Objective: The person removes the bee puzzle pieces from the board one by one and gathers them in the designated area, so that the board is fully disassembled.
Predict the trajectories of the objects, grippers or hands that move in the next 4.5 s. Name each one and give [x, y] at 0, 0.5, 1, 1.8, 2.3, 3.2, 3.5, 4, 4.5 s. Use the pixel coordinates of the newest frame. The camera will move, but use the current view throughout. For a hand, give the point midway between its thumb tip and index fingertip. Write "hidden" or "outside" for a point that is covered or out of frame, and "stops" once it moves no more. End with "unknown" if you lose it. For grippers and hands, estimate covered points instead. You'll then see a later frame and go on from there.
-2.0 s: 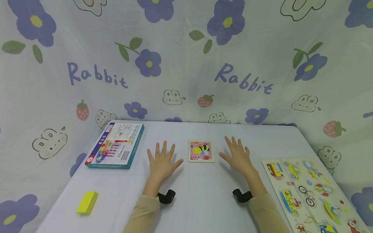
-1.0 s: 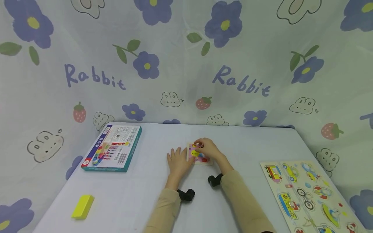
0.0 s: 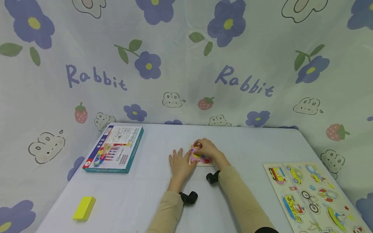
pink puzzle corner piece with orange spot: [196, 148] [196, 147] [196, 145] [209, 142] [220, 147] stops
right hand: [190, 150] [190, 150] [190, 146] [209, 140] [219, 145] [214, 144] [202, 146] [193, 150] [193, 150]

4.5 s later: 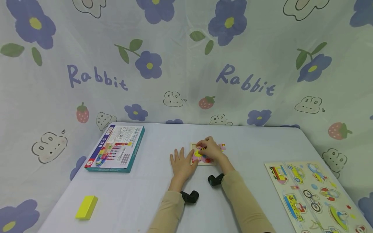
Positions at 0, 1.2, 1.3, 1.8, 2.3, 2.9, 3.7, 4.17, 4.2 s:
right hand: [194, 150] [199, 146] [199, 146] [200, 146] [200, 146] [200, 146] [200, 146] [202, 142] [202, 141]

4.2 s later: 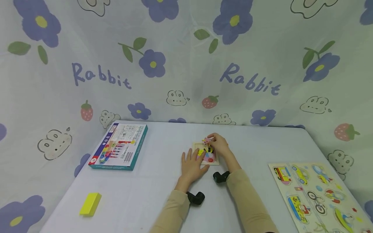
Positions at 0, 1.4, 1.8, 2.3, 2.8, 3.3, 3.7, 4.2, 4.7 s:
pink puzzle edge piece with antennae: [208, 140] [234, 146] stops
right hand: [205, 141] [236, 145] [236, 145] [229, 141] [213, 144] [207, 150] [206, 151] [206, 152] [207, 146]

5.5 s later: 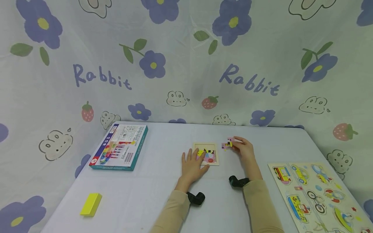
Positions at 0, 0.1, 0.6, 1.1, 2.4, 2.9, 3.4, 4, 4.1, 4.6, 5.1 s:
pink puzzle corner piece with bee stripe: [230, 142] [235, 142] [243, 147] stops
left hand: [204, 159] [204, 159] [204, 160] [204, 160] [204, 160] [198, 156] [194, 156] [194, 155] unknown
right hand: [231, 141] [236, 141] [244, 147] [244, 148] [208, 144] [200, 147] [196, 153] [196, 155] [196, 155] [196, 153] [197, 152]

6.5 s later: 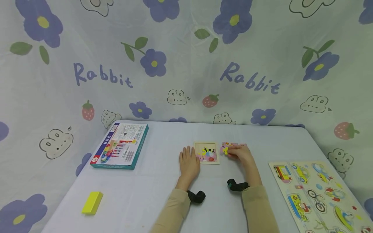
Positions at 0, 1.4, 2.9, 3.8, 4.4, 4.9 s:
puzzle piece with striped bee body: [207, 152] [207, 152] [207, 151] [209, 150] [218, 147] [232, 148]
right hand: [225, 150] [226, 149] [204, 153] [207, 151] [218, 146] [233, 148]

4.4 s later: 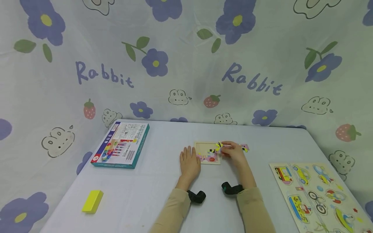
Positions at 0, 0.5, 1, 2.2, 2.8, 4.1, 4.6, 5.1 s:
puzzle piece with striped bee body: [219, 147] [233, 149] [238, 154] [236, 153] hidden [236, 155] stops
puzzle piece with bee tail and wing: [213, 152] [213, 152] [213, 152] [213, 152] [213, 152] [215, 152] [222, 147] [240, 150]
right hand: [219, 147] [234, 149] [239, 154] [237, 153] [221, 150] [212, 154] [222, 146] [242, 148]

